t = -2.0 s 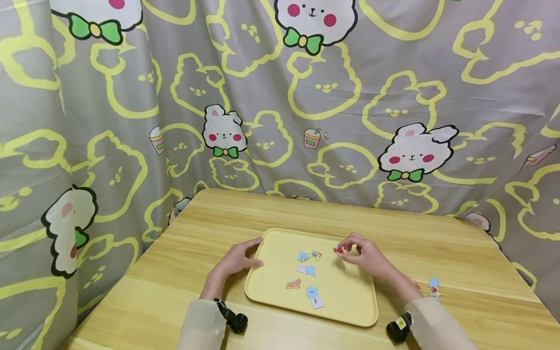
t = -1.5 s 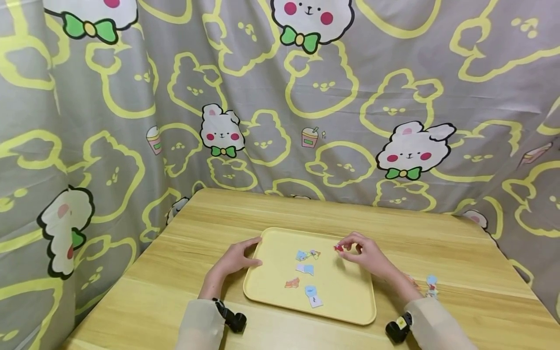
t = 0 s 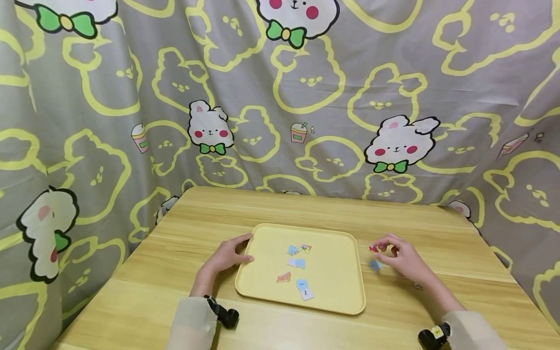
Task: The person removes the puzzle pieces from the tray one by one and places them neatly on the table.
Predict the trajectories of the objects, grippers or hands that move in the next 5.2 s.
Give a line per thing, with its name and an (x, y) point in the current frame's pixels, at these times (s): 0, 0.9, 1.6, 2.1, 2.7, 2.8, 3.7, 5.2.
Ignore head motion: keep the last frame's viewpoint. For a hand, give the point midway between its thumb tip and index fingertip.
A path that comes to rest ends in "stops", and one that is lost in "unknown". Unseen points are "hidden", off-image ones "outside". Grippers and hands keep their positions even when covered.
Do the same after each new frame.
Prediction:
red puzzle piece: (374, 249) (409, 256) (434, 262) (444, 266) (443, 272) (443, 273) (441, 276) (441, 279)
right hand: (375, 254) (410, 260) (433, 266) (444, 271) (443, 276) (443, 277) (441, 280) (378, 265)

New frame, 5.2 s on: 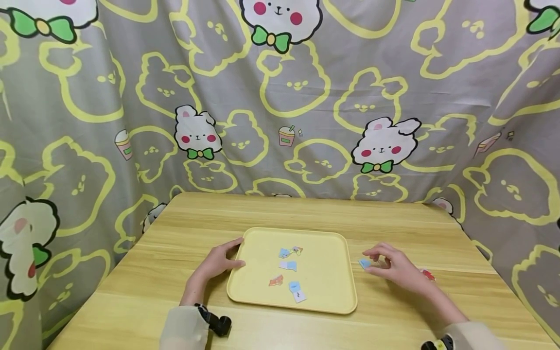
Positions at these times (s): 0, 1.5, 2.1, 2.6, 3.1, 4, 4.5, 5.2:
blue and lavender puzzle piece with dark mark: (297, 292) (297, 292) (296, 292) (298, 286) (300, 280) (322, 278) (348, 279) (371, 284)
right hand: (367, 263) (301, 291) (299, 295) (300, 288) (302, 284) (325, 283) (351, 284) (374, 289)

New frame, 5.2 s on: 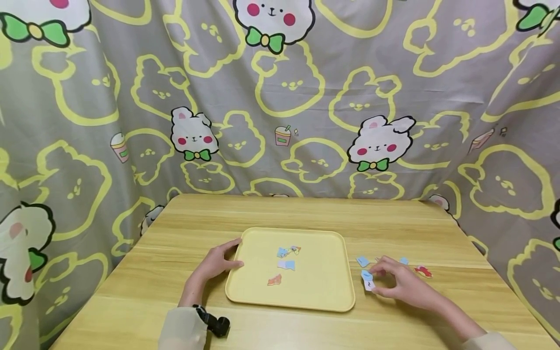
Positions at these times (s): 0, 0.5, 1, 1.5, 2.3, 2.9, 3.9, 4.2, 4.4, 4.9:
right hand: (371, 286) (372, 289) (372, 289) (364, 277) (312, 274) (282, 280) (277, 281) (276, 279) (274, 278) (275, 274)

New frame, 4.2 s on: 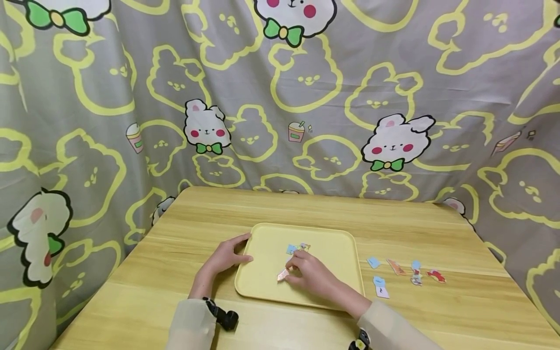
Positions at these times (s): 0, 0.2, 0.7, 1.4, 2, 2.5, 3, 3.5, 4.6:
orange puzzle piece: (283, 275) (283, 275) (284, 269) (301, 270) (331, 273) (360, 278) (385, 281) (397, 284) (401, 289)
right hand: (287, 276) (285, 275) (286, 271) (305, 272) (335, 276) (365, 281) (390, 285) (403, 285) (405, 289)

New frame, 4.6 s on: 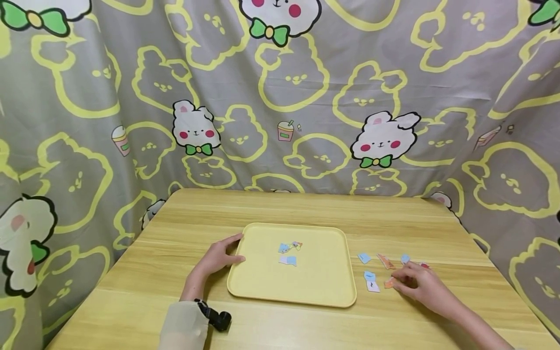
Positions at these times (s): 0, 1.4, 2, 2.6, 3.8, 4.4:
plain blue and lavender puzzle piece: (288, 261) (288, 261) (288, 261) (287, 260) (286, 251) (302, 253)
right hand: (395, 283) (325, 260) (299, 262) (293, 264) (293, 257) (310, 260)

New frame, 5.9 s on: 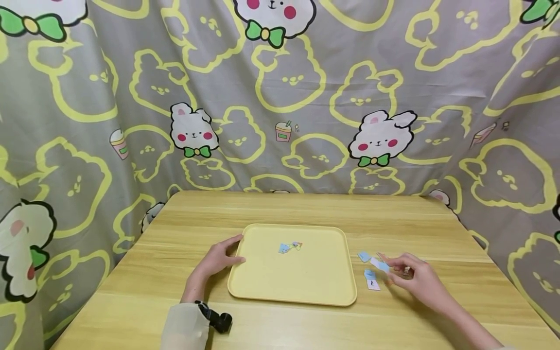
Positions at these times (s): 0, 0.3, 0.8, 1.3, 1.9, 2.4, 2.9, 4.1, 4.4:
plain blue and lavender puzzle piece: (380, 264) (394, 269) (410, 278) (417, 285) (417, 286) (412, 286) hidden hidden hidden
right hand: (389, 273) (406, 278) (422, 287) (427, 292) (427, 292) (405, 276) (366, 260) (301, 246) (296, 248)

